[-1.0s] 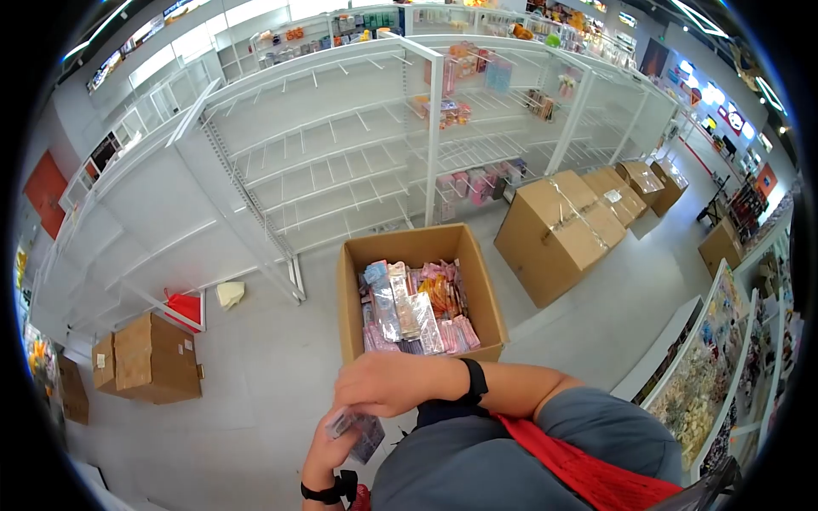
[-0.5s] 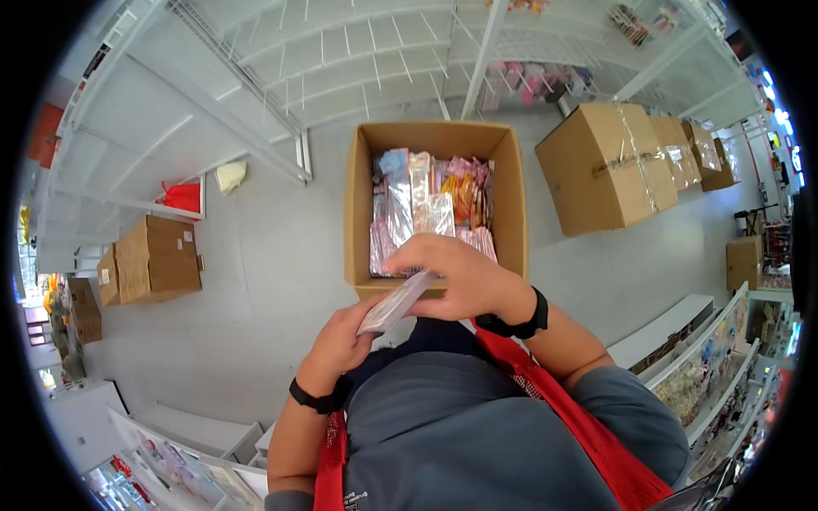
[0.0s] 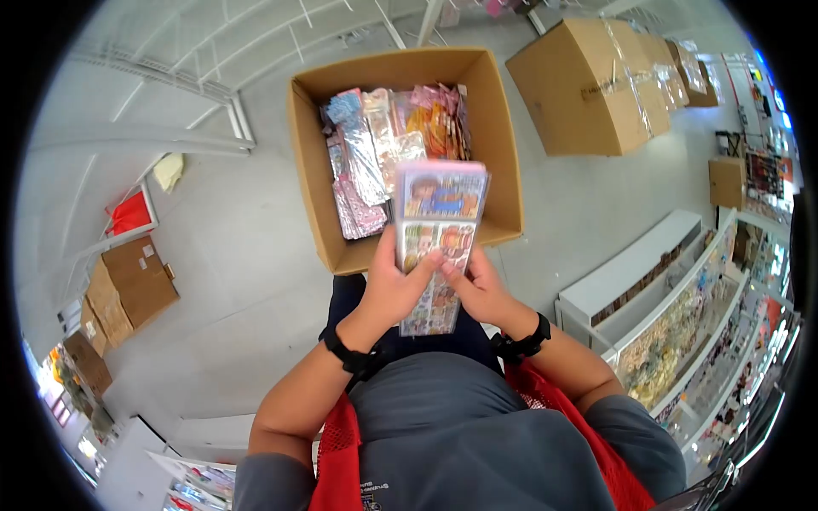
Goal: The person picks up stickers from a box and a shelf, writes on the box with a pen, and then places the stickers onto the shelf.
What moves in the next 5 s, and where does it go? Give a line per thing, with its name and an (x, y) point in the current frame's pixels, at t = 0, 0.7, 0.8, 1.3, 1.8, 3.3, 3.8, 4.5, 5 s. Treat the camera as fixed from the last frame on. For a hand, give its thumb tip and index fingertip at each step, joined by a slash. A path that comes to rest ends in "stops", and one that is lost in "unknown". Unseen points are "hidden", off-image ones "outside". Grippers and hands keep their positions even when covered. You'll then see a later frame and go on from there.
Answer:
stack of cartoon sticker packs with pink and blue header: (436, 243) (432, 174) (426, 175) (418, 173) stops
left hand: (436, 255)/(424, 229) (323, 142)/(296, 126) (320, 143)/(294, 127) (319, 146)/(292, 128) (320, 147)/(292, 129) (324, 146)/(293, 128) (300, 179)/(297, 171) (513, 356)/(504, 350) (603, 429)/(611, 417)
right hand: (446, 266)/(440, 236) (432, 162)/(431, 153) (426, 162)/(426, 155) (419, 165)/(430, 163) (419, 166)/(433, 157) (373, 222)/(372, 221) (450, 343)/(440, 339) (541, 412)/(539, 404) (613, 433)/(617, 423)

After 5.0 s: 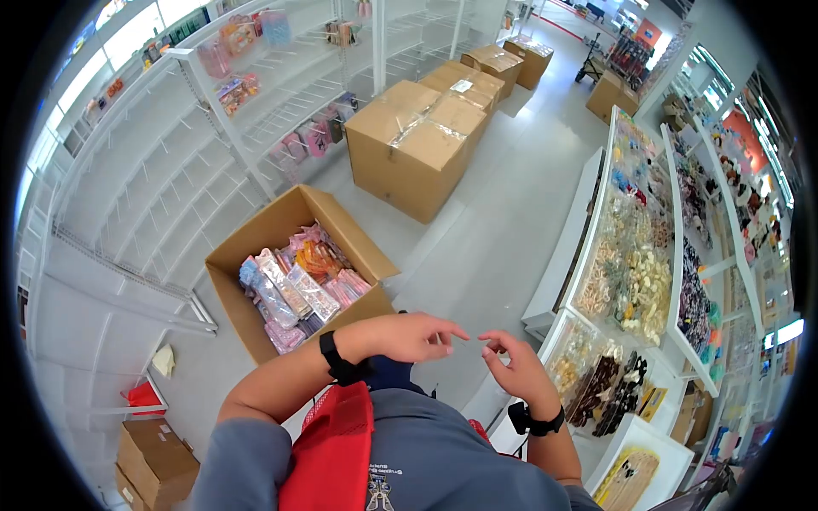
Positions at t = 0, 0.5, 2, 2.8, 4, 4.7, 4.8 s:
stack of cartoon sticker packs with blue header: hidden (286, 164) (286, 164) (286, 164) (286, 168) (304, 172) (304, 172)
left hand: (447, 351)/(464, 337) (515, 201)/(533, 194) (309, 159)/(307, 159) (291, 182)/(289, 183) stops
right hand: (488, 352)/(485, 339) (537, 200)/(534, 192) (329, 122)/(329, 124) (288, 152)/(281, 150) (284, 154)/(283, 152) (296, 159)/(295, 158) (296, 160)/(295, 159)

